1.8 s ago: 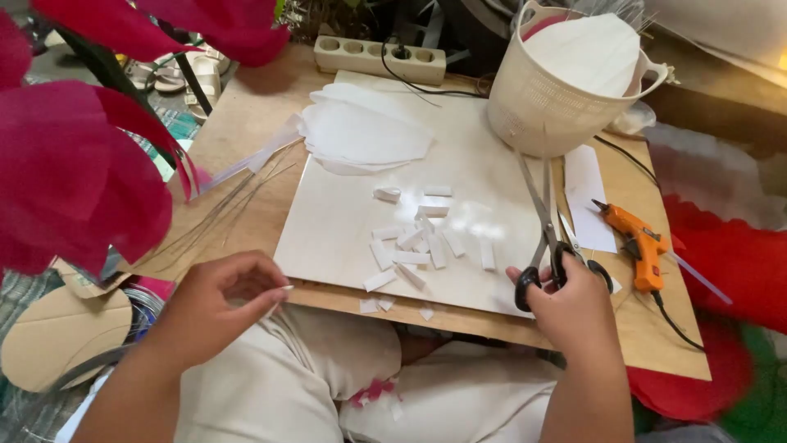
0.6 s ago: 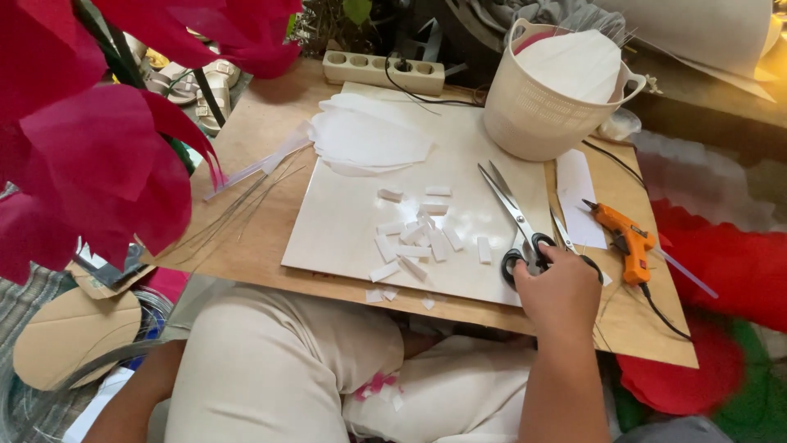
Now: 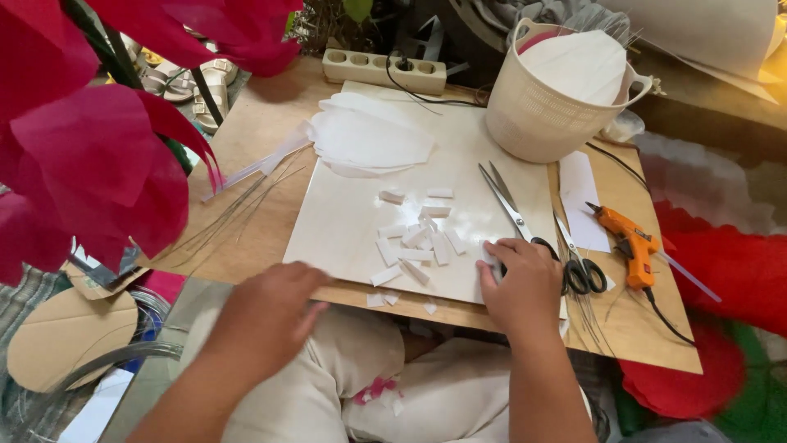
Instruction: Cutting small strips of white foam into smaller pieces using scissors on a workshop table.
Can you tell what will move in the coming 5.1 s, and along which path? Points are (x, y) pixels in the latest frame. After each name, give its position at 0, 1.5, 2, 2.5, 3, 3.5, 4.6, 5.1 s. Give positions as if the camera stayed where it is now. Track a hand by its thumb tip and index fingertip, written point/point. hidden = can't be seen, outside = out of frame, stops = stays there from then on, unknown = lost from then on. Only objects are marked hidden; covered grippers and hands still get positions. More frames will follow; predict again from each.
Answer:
white foam strip: hidden (482, 243) (464, 251) (469, 251) (471, 240) (479, 243) (444, 254) (437, 249)
left hand: (321, 307)/(329, 284) (457, 252)/(454, 210) (457, 244)/(464, 247) (465, 254)/(470, 242) (454, 240)/(449, 246) (463, 254)/(453, 257) (436, 233)/(422, 243) (433, 223)/(444, 228)
right hand: (483, 263)/(487, 246) (480, 252)/(486, 232) (466, 261)/(468, 246) (464, 259)/(456, 254) (485, 246)/(473, 256) (483, 253)/(488, 252) (454, 285)/(486, 244) (563, 244)/(563, 238)

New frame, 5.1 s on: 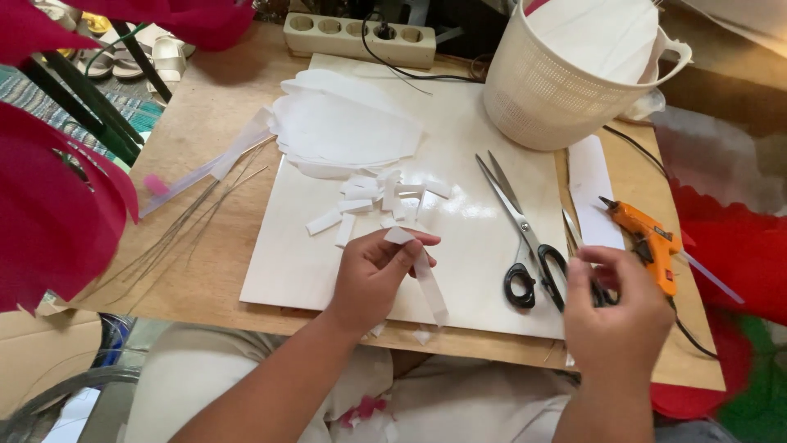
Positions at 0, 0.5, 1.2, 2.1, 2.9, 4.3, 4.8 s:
smaller black-handled scissors: (577, 246) (584, 259) (507, 275) (447, 298) (452, 303) (475, 338) (508, 325)
white foam strip: (425, 277) (432, 283) (417, 288) (418, 299) (415, 286) (395, 260) (405, 246)
left hand: (420, 242)/(434, 244) (430, 254)/(433, 264) (425, 249)/(422, 266) (431, 266)/(423, 282) (427, 262)/(419, 276) (410, 251)/(405, 259) (395, 238)/(397, 245)
right hand: (579, 264)/(579, 255) (586, 288)/(617, 268) (480, 322)/(488, 265) (449, 338)/(427, 316) (447, 341)/(437, 321) (468, 375)/(459, 359) (566, 353)/(480, 359)

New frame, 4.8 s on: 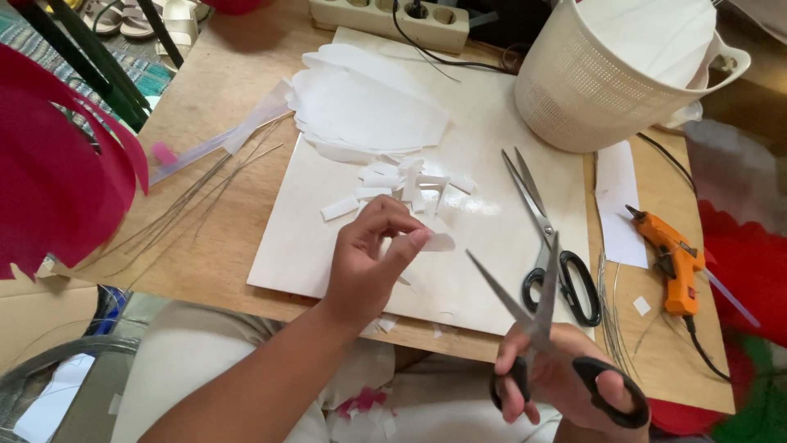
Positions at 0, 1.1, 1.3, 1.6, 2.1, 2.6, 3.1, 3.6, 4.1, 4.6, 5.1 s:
smaller black-handled scissors: (540, 337) (534, 301) (534, 301) (529, 302) (530, 301) (546, 280) (555, 299) (558, 306) (573, 302) (550, 276) (512, 299)
white foam strip: (430, 242) hidden hidden hidden hidden (325, 219) stops
white foam strip: (339, 208) (339, 208) (339, 208) (343, 209) (405, 248) (483, 299) (472, 290) (476, 312) (485, 336) (486, 302) (465, 306)
left hand: (422, 233)/(422, 240) (322, 173)/(312, 122) (313, 169)/(310, 138) (339, 221)/(333, 204) (330, 199)/(329, 212) (464, 305)/(466, 308) (461, 279)/(452, 285) (453, 293)/(488, 289) (466, 375)/(469, 338) (484, 303)/(470, 332) (482, 296)/(481, 309)
right hand: (609, 376)/(503, 369) (580, 347)/(493, 323) (579, 347)/(491, 323) (572, 346)/(487, 322) (571, 345)/(487, 321) (487, 315)/(503, 279) (495, 320)/(514, 295) (488, 340)/(510, 310) (508, 330)/(529, 301) (526, 322)/(505, 275) (508, 333)/(481, 305)

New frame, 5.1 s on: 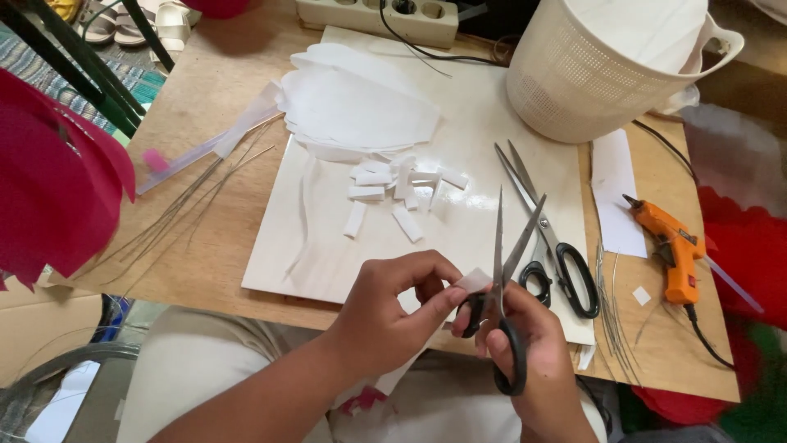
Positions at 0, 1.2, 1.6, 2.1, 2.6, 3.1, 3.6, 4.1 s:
smaller black-handled scissors: (498, 293) (473, 307) (469, 311) (465, 327) (459, 344) (483, 336) (491, 334) (485, 332)
white foam strip: (449, 302) (449, 291) (426, 284) (406, 277) (400, 280) (325, 200) (243, 167) hidden
left hand: (465, 291)/(465, 304) (452, 282)/(442, 306) (439, 273)/(428, 293) (427, 265)/(416, 280) (415, 264)/(405, 280) (313, 188)/(319, 183) (240, 193)/(249, 174) (289, 175)/(300, 150)
right hand: (492, 328)/(469, 300) (470, 354)/(444, 329) (470, 364)/(444, 341) (466, 381)/(443, 357) (460, 408)/(446, 389) (489, 392)/(457, 365) (498, 380)/(462, 355) (490, 380)/(457, 353)

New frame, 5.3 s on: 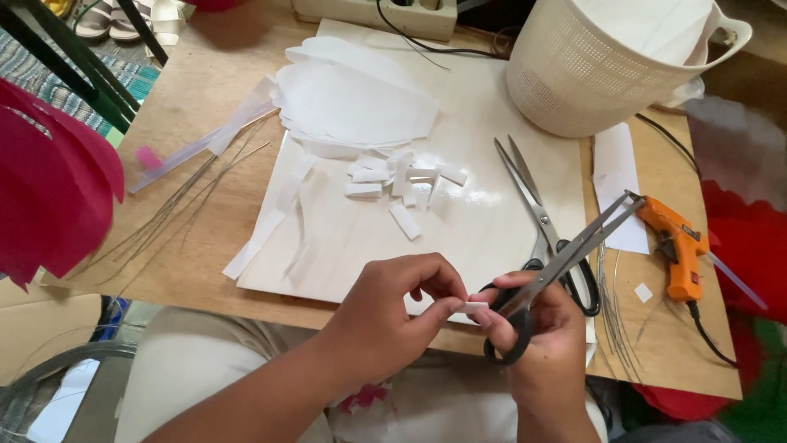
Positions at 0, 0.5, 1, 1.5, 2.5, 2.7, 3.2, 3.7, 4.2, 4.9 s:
smaller black-handled scissors: (539, 283) (546, 284) (551, 280) (546, 277) (551, 297) (636, 350) (540, 309) (477, 316) (461, 320) (459, 313)
white foam strip: (471, 308) (466, 310) (458, 292) (457, 291) (465, 342) (493, 377) (477, 335) (429, 318) (426, 315) (425, 304)
left hand: (455, 302)/(460, 304) (464, 331)/(488, 312) (448, 286)/(460, 265) (445, 280)/(423, 268) (459, 307)/(443, 281) (457, 354)/(458, 337) (484, 326)/(469, 329) (435, 283)/(427, 303) stops
right hand: (476, 309)/(498, 285) (481, 316)/(506, 293) (487, 309)/(510, 282) (483, 306)/(504, 280) (480, 330)/(505, 300) (555, 384)/(589, 343) (472, 335)/(500, 314) (473, 358)/(444, 323) (463, 373)/(436, 344) (463, 361)/(432, 335)

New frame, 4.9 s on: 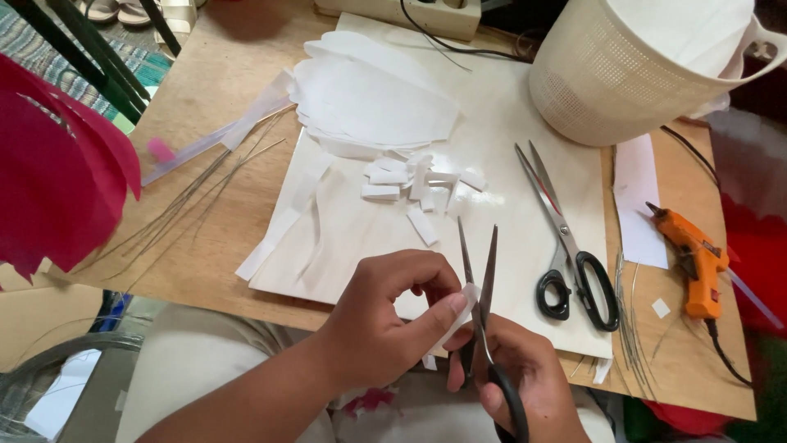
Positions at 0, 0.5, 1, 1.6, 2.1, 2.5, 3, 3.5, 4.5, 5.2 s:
smaller black-handled scissors: (480, 327) (477, 329) (475, 338) (475, 345) (497, 364) (516, 353) (516, 334) (519, 328) (535, 317) (543, 277)
white foam strip: (454, 322) (454, 322) (427, 302) (415, 291) (396, 282) (284, 191) (305, 179) (308, 193) (314, 223) (314, 223)
white foam strip: (423, 226) (423, 226) (423, 226) (423, 226) (423, 226) (423, 226) (423, 226) (423, 226) (423, 226) (467, 279)
left hand: (461, 298)/(449, 318) (459, 300)/(445, 316) (447, 294)/(434, 305) (437, 287)/(426, 296) (406, 272)/(398, 284) (266, 201)/(240, 215) (311, 181)/(322, 154) (304, 181)/(311, 154) (436, 281)/(445, 265) (469, 280)/(466, 277)
right hand: (488, 380)/(448, 346) (481, 384)/(447, 352) (476, 397)/(450, 363) (477, 420)/(460, 389) (502, 433)/(478, 404) (577, 393)/(493, 395) (566, 373)/(491, 375) (570, 373)/(492, 368) (581, 364)/(498, 351) (535, 298)/(505, 283)

